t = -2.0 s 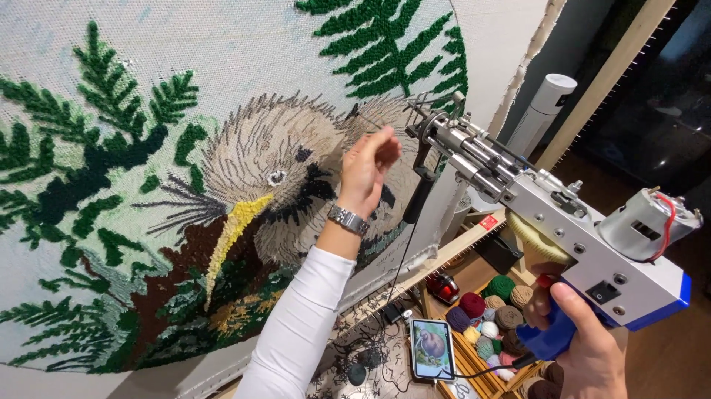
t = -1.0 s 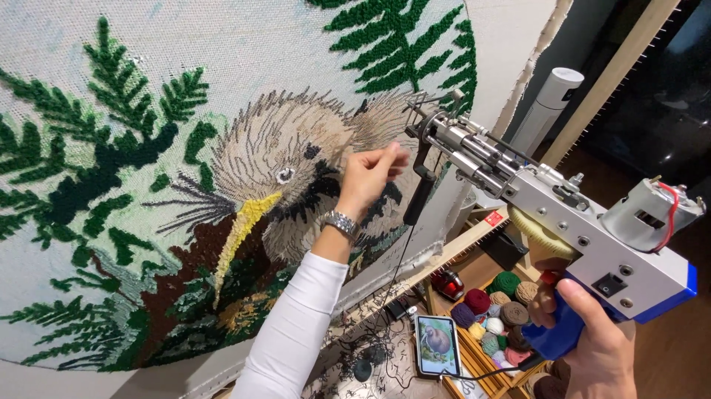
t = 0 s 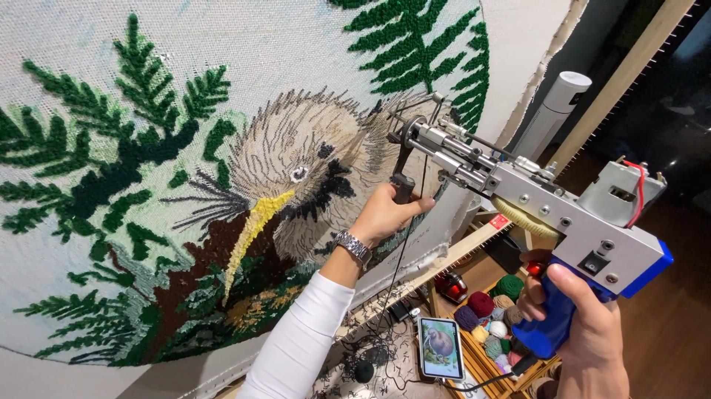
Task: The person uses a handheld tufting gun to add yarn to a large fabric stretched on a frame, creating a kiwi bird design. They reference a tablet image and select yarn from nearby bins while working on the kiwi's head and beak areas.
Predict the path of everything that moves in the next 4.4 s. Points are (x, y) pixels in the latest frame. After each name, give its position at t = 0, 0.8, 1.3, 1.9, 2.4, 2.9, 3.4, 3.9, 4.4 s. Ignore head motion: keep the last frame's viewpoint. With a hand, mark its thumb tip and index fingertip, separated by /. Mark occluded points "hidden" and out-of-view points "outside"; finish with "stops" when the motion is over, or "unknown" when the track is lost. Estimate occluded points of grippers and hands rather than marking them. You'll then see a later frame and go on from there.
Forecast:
silver and blue tufting gun: (535, 203) (505, 188) (490, 183) (510, 183) (566, 203) (532, 203) (513, 191) (492, 184) (498, 176)
left hand: (434, 204)/(415, 213) (415, 188)/(408, 187) (401, 180)/(390, 174) (430, 170)/(425, 167) (462, 176)/(465, 176) (445, 193)/(444, 190) (433, 184)/(429, 182) (424, 171)/(415, 167) (429, 163)/(423, 156)
right hand: (551, 269)/(551, 261) (507, 249)/(512, 259) (484, 248)/(475, 256) (511, 253)/(513, 250) (571, 284)/(572, 284) (540, 277)/(544, 281) (522, 261)/(519, 260) (501, 252)/(502, 246) (510, 247)/(510, 239)

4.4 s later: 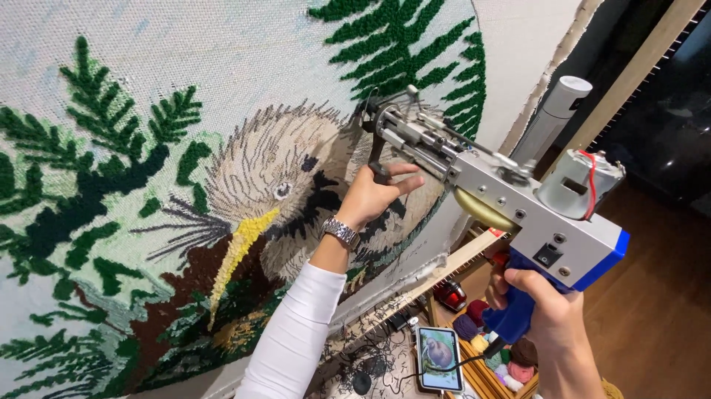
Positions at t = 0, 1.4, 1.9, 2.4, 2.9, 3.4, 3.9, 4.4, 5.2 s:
silver and blue tufting gun: (497, 194) (522, 221) (494, 211) (481, 207) (494, 198) (535, 228) (525, 234) (510, 226) (478, 215)
left hand: (424, 180)/(417, 171) (432, 212)/(428, 211) (410, 199)/(405, 201) (402, 194)/(392, 198) (413, 182)/(400, 181) (437, 192)/(434, 195) (436, 209)/(429, 211) (423, 205)/(416, 213) (393, 196)/(381, 202)
right hand: (511, 272)/(511, 262) (539, 305)/(540, 282) (503, 294)/(506, 291) (480, 279)/(458, 275) (492, 272)/(486, 288) (544, 304)/(541, 298) (537, 313)/(537, 296) (514, 304)/(515, 326) (475, 286)/(456, 282)

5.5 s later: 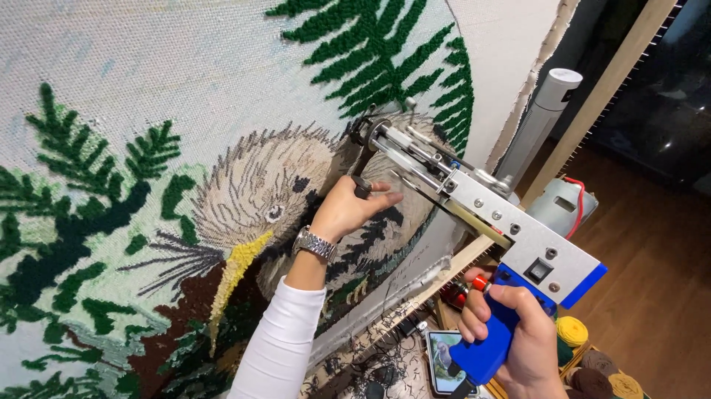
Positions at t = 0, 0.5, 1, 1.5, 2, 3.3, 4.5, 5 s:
silver and blue tufting gun: (491, 213) (507, 211) (538, 214) (564, 191) (561, 188) (545, 215) (528, 227) (548, 232)
left hand: (402, 196)/(391, 197) (422, 193)/(414, 173) (439, 177)/(431, 180) (400, 161)/(376, 157) (355, 147)/(351, 142) (442, 216)/(444, 214) (416, 207)/(421, 215) (424, 211)/(431, 212)
right hand: (493, 287)/(470, 277) (516, 291)/(516, 316) (552, 284)/(548, 306) (588, 259)/(555, 237) (589, 251)/(563, 231) (587, 284)/(559, 263) (529, 292)/(523, 286) (550, 296)/(556, 319)

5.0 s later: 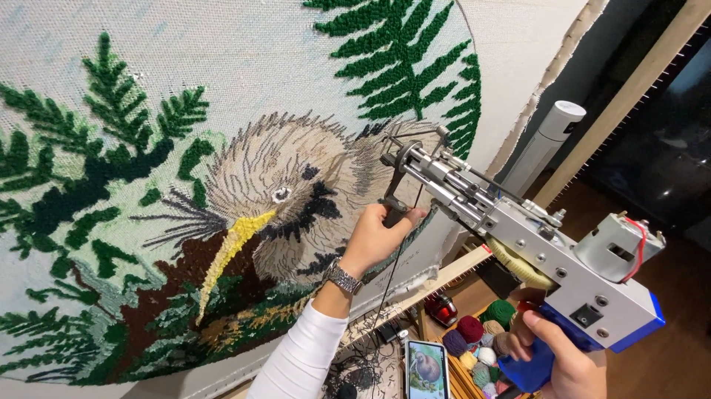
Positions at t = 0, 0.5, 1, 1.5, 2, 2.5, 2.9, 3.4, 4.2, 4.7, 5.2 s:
silver and blue tufting gun: (533, 248) (524, 240) (513, 228) (477, 215) (480, 214) (496, 220) (540, 245) (519, 232) (484, 211) (487, 206) (510, 217)
left hand: (420, 213)/(426, 216) (417, 220)/(414, 235) (416, 208)/(412, 221) (401, 194)/(397, 193) (401, 191)/(399, 185) (413, 192)/(415, 181) (441, 198)/(436, 204) (433, 207)/(427, 209) (407, 193)/(399, 193) (409, 187)/(403, 181) (421, 187)/(420, 176)
right hand: (527, 310)/(530, 332) (520, 305)/(516, 306) (512, 291)/(501, 288) (470, 278)/(469, 268) (472, 276)/(480, 280) (488, 283)/(500, 288) (530, 311)/(508, 291) (520, 299)/(528, 291) (479, 272)/(483, 275) (478, 267)/(484, 271) (508, 281)/(508, 284)

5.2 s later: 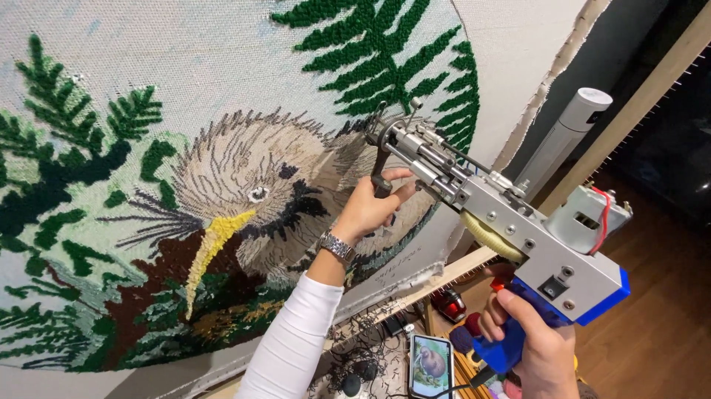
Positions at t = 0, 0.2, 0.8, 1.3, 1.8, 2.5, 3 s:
silver and blue tufting gun: (505, 222) (529, 235) (545, 248) (555, 246) (553, 250) (546, 253) (531, 255)
left hand: (412, 187)/(414, 175) (429, 193)/(431, 198) (368, 143)/(358, 132) (356, 140)/(350, 136) (371, 130)/(365, 124) (375, 152)/(367, 148) (371, 220)/(350, 224)
right hand: (500, 290)/(500, 293) (529, 301)/(534, 292) (566, 305)/(557, 278) (579, 301)/(582, 280) (580, 306)/(578, 279) (577, 310)/(569, 280) (563, 305)/(556, 279)

